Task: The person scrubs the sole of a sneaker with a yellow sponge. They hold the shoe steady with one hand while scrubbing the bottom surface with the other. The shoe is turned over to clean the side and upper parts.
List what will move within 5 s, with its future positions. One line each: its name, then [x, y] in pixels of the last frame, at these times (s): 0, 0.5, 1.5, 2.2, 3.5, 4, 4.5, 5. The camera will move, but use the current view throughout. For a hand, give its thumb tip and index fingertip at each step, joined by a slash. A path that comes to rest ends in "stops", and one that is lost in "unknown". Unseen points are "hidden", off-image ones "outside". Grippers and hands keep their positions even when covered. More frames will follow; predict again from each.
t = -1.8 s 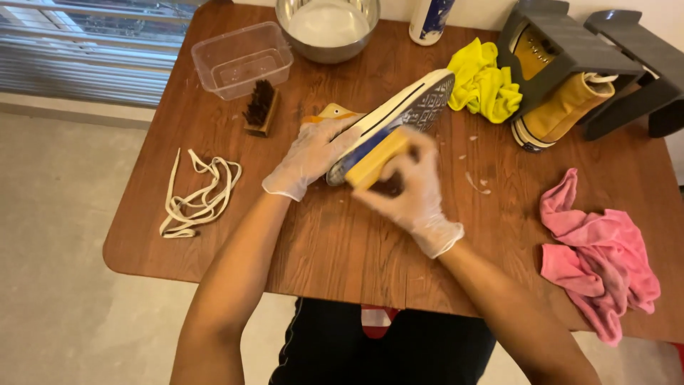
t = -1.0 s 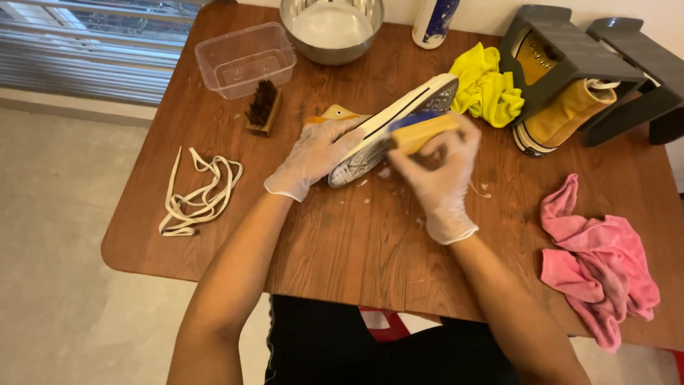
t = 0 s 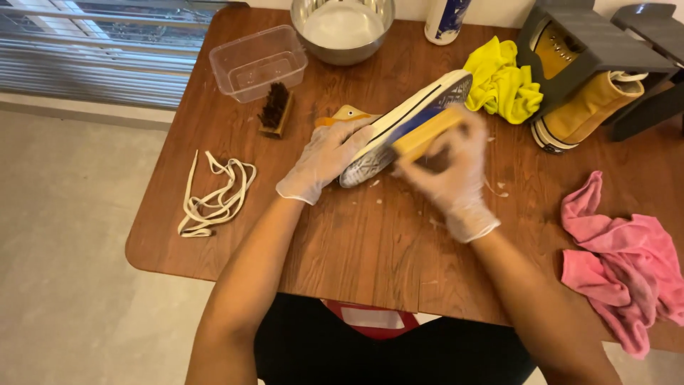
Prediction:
yellow high-top sneaker with white-edged sole: [398, 124] [400, 123] [399, 125] [401, 126] [388, 137] stops
wooden scrub brush with blue bristles: [426, 132] [431, 127] [498, 90] [482, 101] [470, 114] [480, 107] [462, 113] [467, 113]
left hand: [376, 124]/[379, 117] [375, 129]/[375, 121] [378, 131]/[378, 123] [377, 133]/[377, 122] [374, 141]/[374, 125] stops
right hand: [396, 160]/[437, 154] [404, 161]/[441, 149] [457, 114]/[494, 126] [446, 128]/[480, 137] [435, 138]/[470, 145] [443, 129]/[479, 137] [442, 132]/[470, 99] [469, 132]/[479, 99]

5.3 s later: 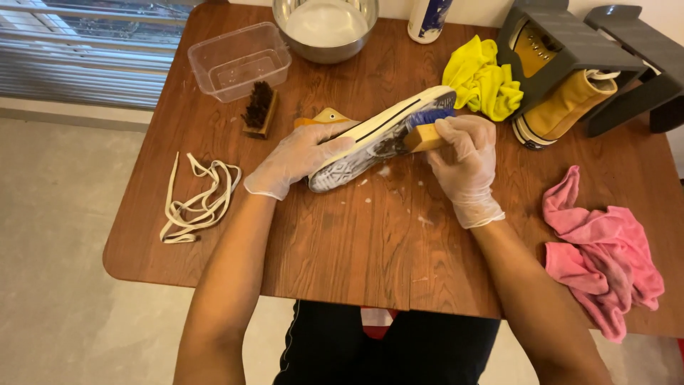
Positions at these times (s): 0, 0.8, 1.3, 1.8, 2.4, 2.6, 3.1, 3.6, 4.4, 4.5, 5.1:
wooden scrub brush with blue bristles: [431, 130] [409, 142] [443, 115] [452, 113] [465, 107] [410, 135] [405, 136] [425, 129] [408, 145] [425, 132] [426, 129]
left hand: [359, 143]/[361, 124] [355, 133]/[360, 121] [355, 136]/[360, 121] [358, 135]/[362, 120] [358, 134]/[361, 121] [356, 133]/[360, 120] [354, 129]/[358, 119] [360, 131]/[362, 115] [370, 146]/[365, 107] [368, 148]/[364, 110] [371, 154]/[364, 115]
right hand: [430, 140]/[435, 124] [413, 151]/[409, 140] [452, 122]/[444, 103] [419, 136]/[478, 88] [428, 130]/[486, 103] [379, 171]/[424, 138] [377, 169]/[423, 142] [396, 158]/[445, 137] [386, 178]/[424, 156] [402, 164]/[443, 147] [403, 163]/[442, 148]

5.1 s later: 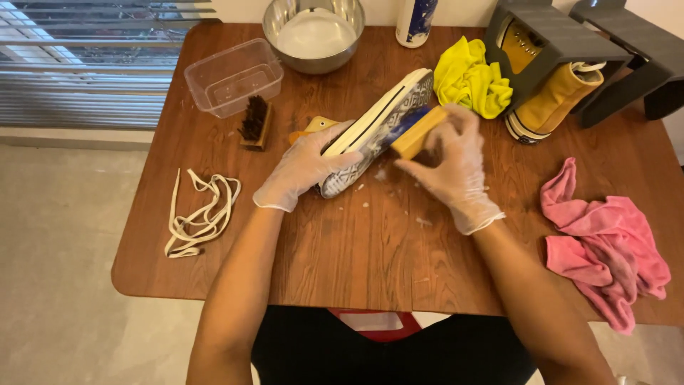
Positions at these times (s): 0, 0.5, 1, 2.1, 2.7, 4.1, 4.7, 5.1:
yellow high-top sneaker with white-edged sole: [370, 133] [357, 151] [356, 152] [353, 154] [353, 152] [341, 157] [353, 142] [345, 144]
wooden scrub brush with blue bristles: [418, 132] [449, 115] [435, 118] [446, 108] [410, 136] [388, 80] [231, 84] [205, 40]
left hand: [364, 160]/[356, 122] [342, 178]/[344, 138] [355, 157]/[355, 128] [344, 145]/[352, 125] [344, 142]/[352, 121] [359, 112]/[366, 106] [352, 136]/[351, 142] [350, 132]/[352, 148]
right hand: [398, 166]/[434, 150] [424, 143]/[462, 133] [403, 143]/[445, 136] [428, 122]/[453, 126] [389, 170]/[423, 154] [372, 114]/[412, 65] [218, 100]/[244, 65] [186, 53]/[219, 34]

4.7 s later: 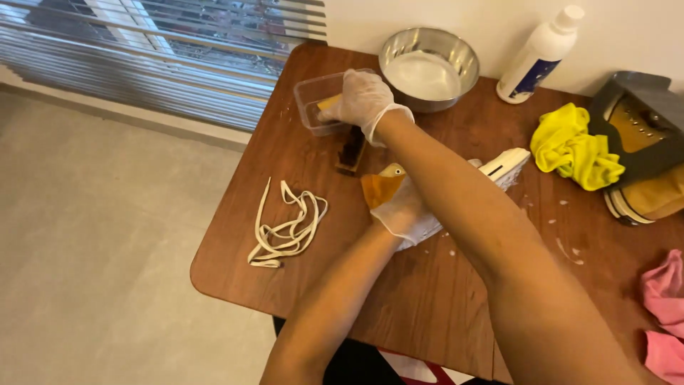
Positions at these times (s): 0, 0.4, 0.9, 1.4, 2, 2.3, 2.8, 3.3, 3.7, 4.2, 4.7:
yellow high-top sneaker with white-edged sole: [449, 190] [443, 191] [458, 199] [485, 204] [482, 207] [479, 206] [479, 208] [477, 205] [472, 207] [480, 212] [482, 214]
wooden scrub brush with blue bristles: [332, 107] [343, 71] [545, 147] [562, 189] [541, 197] [520, 206] [532, 192] [517, 210] [533, 204] [553, 192] [553, 186]
left hand: [453, 185]/[444, 188] [454, 182]/[447, 196] [497, 173]/[487, 164] [515, 187]/[505, 173] [516, 193]/[502, 177] [511, 191]/[497, 177] [515, 194]/[502, 177] [508, 189]/[496, 180] [507, 187]/[494, 179] [515, 197]/[505, 186] [519, 204]/[509, 189]
right hand: [319, 121]/[347, 91] [323, 79]/[355, 67] [546, 167]/[540, 145] [530, 210]/[580, 209] [511, 221]/[557, 219] [491, 235]/[539, 227] [491, 226]/[539, 226] [492, 235]/[540, 229] [505, 226]/[554, 222] [530, 207]/[578, 206] [527, 196]/[563, 206]

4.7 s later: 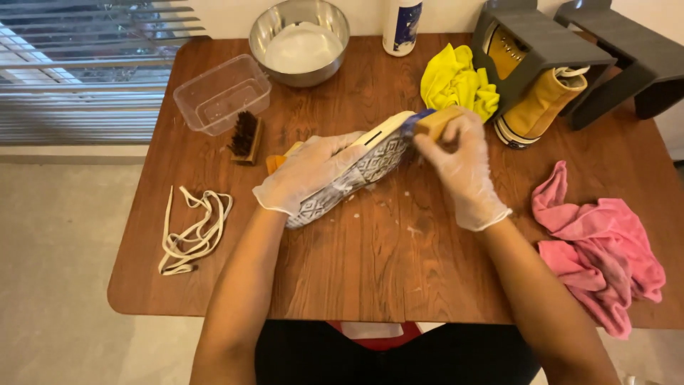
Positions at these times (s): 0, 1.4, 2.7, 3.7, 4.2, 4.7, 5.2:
wooden scrub brush with blue bristles: [434, 122] [422, 125] [413, 161] [431, 122] [425, 121] [422, 121] [397, 137]
left hand: [368, 147]/[375, 135] [359, 135]/[372, 140] [356, 138]/[372, 138] [360, 138]/[371, 136] [358, 138]/[372, 135] [353, 139]/[366, 137] [360, 132]/[365, 143]
right hand: [414, 138]/[448, 140] [398, 151]/[437, 140] [399, 195]/[438, 171] [427, 124]/[450, 121] [418, 129]/[443, 114] [410, 138]/[431, 98] [390, 148]/[398, 114]

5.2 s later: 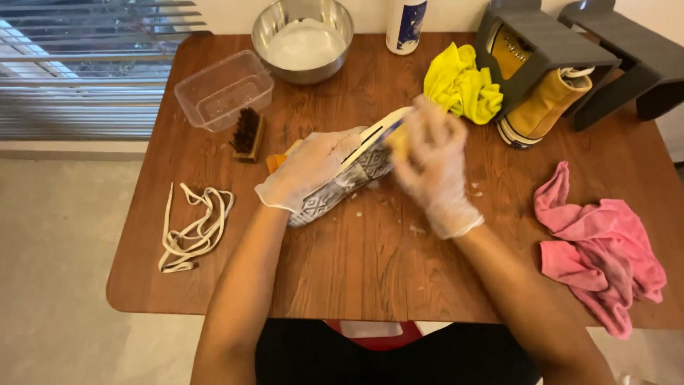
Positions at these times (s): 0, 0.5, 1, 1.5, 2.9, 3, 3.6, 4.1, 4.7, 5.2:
wooden scrub brush with blue bristles: [401, 135] [389, 144] [360, 175] [423, 119] [447, 116] [445, 121] [416, 156] [414, 159] [390, 180] [424, 140]
right hand: [393, 146]/[403, 112] [389, 161]/[390, 133] [343, 203]/[348, 170] [417, 129]/[440, 97] [434, 126]/[460, 102] [426, 144]/[454, 112] [407, 194]/[433, 149] [401, 192]/[435, 156] [380, 216]/[413, 180] [400, 170]/[446, 146]

